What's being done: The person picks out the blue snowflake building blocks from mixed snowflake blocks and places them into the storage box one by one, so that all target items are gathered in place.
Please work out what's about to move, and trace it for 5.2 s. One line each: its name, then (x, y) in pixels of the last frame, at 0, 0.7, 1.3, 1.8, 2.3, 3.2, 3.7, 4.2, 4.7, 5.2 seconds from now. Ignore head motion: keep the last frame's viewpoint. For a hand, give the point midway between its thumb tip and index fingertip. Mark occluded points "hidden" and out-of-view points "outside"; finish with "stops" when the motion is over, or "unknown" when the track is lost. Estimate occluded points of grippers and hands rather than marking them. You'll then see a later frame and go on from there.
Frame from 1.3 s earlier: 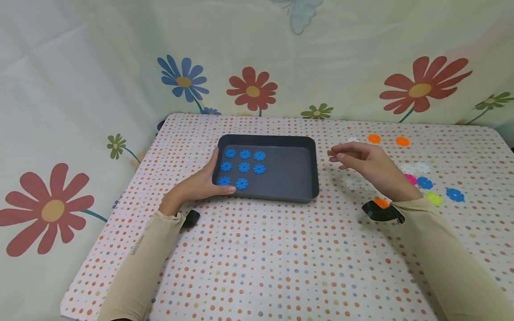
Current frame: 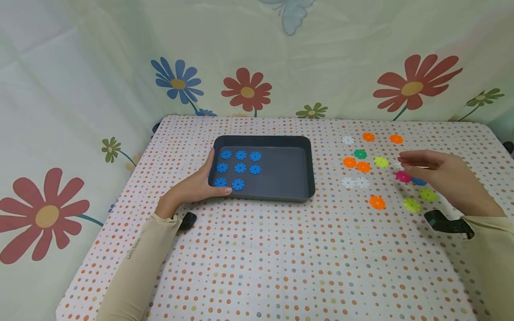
blue snowflake block: (418, 181) (418, 181) (418, 178) (420, 178) (422, 178) (421, 174) (402, 169) (378, 164) (353, 160) (333, 158)
right hand: (412, 160) (435, 169) (434, 178) unknown

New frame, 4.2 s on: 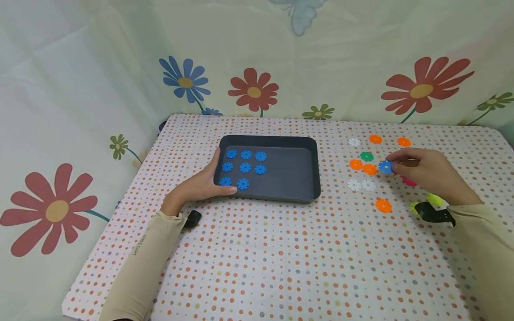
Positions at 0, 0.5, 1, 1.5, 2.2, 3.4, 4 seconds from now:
blue snowflake block: (385, 167) (360, 162) (341, 160) (325, 159) (299, 154) (264, 168) (260, 179)
right hand: (401, 164) (373, 159) (355, 156) (338, 155) (312, 150) (279, 165) (274, 174)

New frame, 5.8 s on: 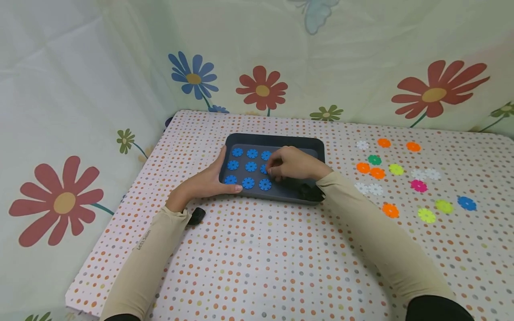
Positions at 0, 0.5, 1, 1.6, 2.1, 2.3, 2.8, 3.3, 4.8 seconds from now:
right hand: (280, 172) (292, 159) (319, 154) (348, 157) (377, 162) (390, 163) (426, 169) (457, 172) unknown

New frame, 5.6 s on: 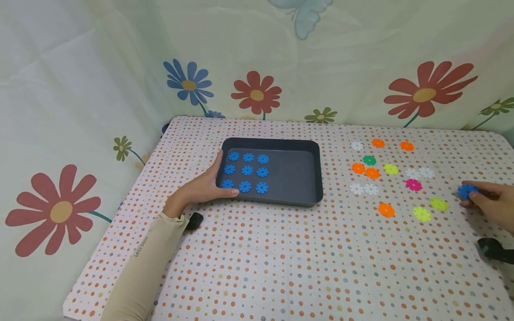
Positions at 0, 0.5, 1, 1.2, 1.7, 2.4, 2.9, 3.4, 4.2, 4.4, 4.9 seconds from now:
blue snowflake block: hidden (439, 180) (409, 171) (399, 168) (379, 161) (348, 154) (326, 152) (306, 149) (287, 147) (284, 148) (280, 154)

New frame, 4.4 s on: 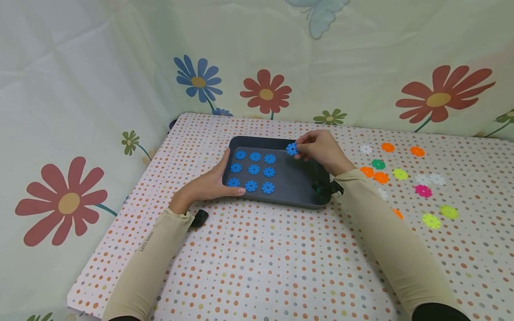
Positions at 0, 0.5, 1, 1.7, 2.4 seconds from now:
blue snowflake block: (292, 149) (287, 154) (287, 158) stops
right hand: (306, 146) (302, 152) (302, 156) (304, 157) (305, 152)

